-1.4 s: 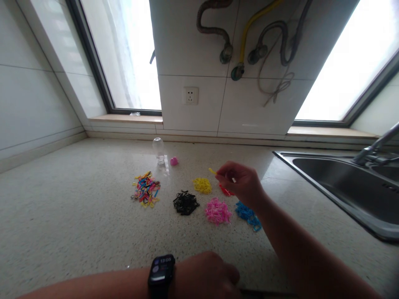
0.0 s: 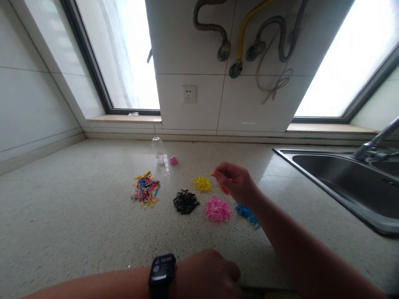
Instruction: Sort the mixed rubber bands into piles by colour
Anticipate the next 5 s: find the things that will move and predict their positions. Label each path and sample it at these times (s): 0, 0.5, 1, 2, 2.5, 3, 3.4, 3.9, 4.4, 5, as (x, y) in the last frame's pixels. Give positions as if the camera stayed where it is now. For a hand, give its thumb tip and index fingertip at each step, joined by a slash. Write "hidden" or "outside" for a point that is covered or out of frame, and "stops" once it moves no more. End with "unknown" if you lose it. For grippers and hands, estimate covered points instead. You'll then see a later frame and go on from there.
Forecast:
yellow rubber band: (209, 174) (215, 168) (217, 170) (210, 175) (208, 174) (210, 176) (213, 177) (217, 178) (219, 174) (217, 171)
right hand: (213, 174)/(215, 180) (216, 168)/(215, 176) (219, 170)/(220, 178) (212, 179)/(214, 178) (216, 178)/(214, 177) (217, 181)/(216, 180) (221, 185)/(222, 184) (220, 186)/(225, 183) (221, 176)/(223, 178) (218, 172)/(217, 172)

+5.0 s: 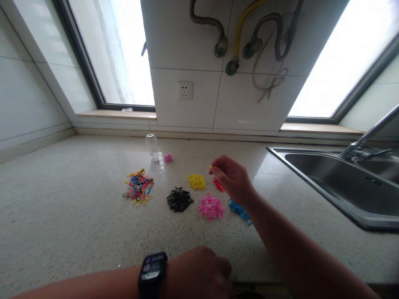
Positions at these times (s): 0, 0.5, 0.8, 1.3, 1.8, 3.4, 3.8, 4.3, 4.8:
yellow rubber band: (211, 168) (203, 178) (200, 180) hidden hidden hidden hidden hidden hidden
yellow rubber band: hidden hidden hidden hidden hidden (142, 171) (142, 172) (142, 171) (156, 169)
left hand: outside outside outside (200, 201)/(205, 199) (178, 186)/(183, 189) unknown
right hand: (212, 169)/(211, 170) (206, 178)/(206, 179) (203, 179)/(202, 179) (235, 156)/(234, 158) (233, 159)/(232, 163) (230, 162)/(229, 166) stops

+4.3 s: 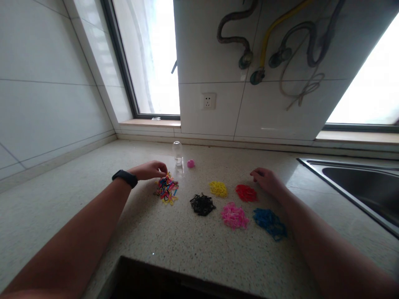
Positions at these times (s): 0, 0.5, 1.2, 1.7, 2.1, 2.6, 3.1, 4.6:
yellow rubber band: (168, 174) (181, 174) (221, 194) (223, 197) (224, 195) (221, 180) (219, 180) hidden
left hand: (168, 175)/(168, 173) (181, 175)/(181, 174) (218, 196)/(220, 193) (226, 202)/(227, 199) (225, 200)/(222, 196) (220, 183)/(221, 180) (221, 182)/(219, 181) (211, 189)/(211, 189)

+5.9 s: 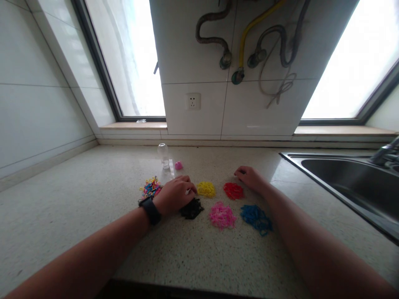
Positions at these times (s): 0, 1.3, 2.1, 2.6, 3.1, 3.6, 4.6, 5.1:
black rubber band: hidden hidden (163, 186) (162, 184) (161, 185) (164, 184) (188, 176) (225, 179)
red rubber band: hidden hidden hidden hidden hidden (165, 188) (190, 182) (225, 187)
left hand: (193, 192)/(196, 194) outside outside outside unknown
right hand: (236, 174)/(235, 176) (233, 166)/(230, 167) (166, 187)/(166, 185) (165, 185)/(167, 185) (164, 186)/(166, 186) (168, 186)/(167, 186) (191, 181)/(194, 180) (227, 184)/(230, 183)

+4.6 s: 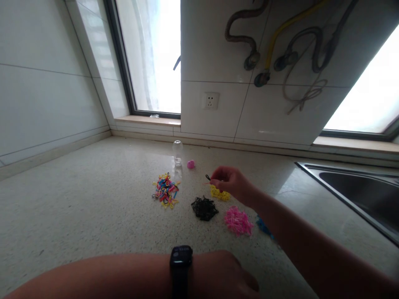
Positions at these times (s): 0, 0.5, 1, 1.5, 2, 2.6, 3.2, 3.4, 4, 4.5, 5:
black rubber band: (208, 177) (250, 185) (238, 199) (244, 192) (261, 190) (270, 191) (268, 190) (265, 190) (251, 186) (250, 185) (220, 200)
red rubber band: (208, 184) (249, 193) (235, 204) (238, 209) (245, 225) (247, 235) (249, 237) (251, 239) (254, 248) (258, 257) (264, 291)
left hand: outside (237, 220)/(239, 220) (234, 208)/(229, 209) (234, 210)/(231, 213) (239, 226)/(237, 233) (239, 232)/(244, 241) (242, 236)/(246, 246) (243, 240)/(247, 250) (246, 250)/(246, 257) (249, 259)/(248, 266) (261, 295)/(248, 286)
right hand: (210, 183)/(212, 182) (251, 191)/(253, 190) (240, 204)/(242, 200) (246, 199)/(247, 195) (270, 195)/(267, 192) (276, 193)/(274, 192) (269, 198)/(269, 192) (267, 199)/(267, 193) (251, 194)/(256, 190) (254, 187)/(255, 188) (225, 204)/(226, 203)

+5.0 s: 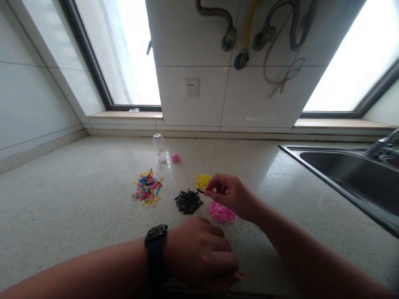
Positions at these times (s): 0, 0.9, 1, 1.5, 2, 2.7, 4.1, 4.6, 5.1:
red rubber band: (242, 275) (224, 201) (223, 199) (224, 199) (226, 205) (225, 208) (225, 211) (224, 208) (224, 207)
left hand: (239, 280)/(228, 273) (221, 203)/(230, 221) (220, 201)/(230, 218) (219, 200)/(229, 209) (223, 207)/(228, 208) (224, 211)/(225, 211) (225, 212)/(223, 208) (223, 210)/(225, 205) (223, 209)/(229, 203)
right hand: (205, 194)/(207, 193) (237, 167)/(236, 168) (243, 163)/(242, 165) (242, 163)/(241, 166) (239, 166)/(238, 169) stops

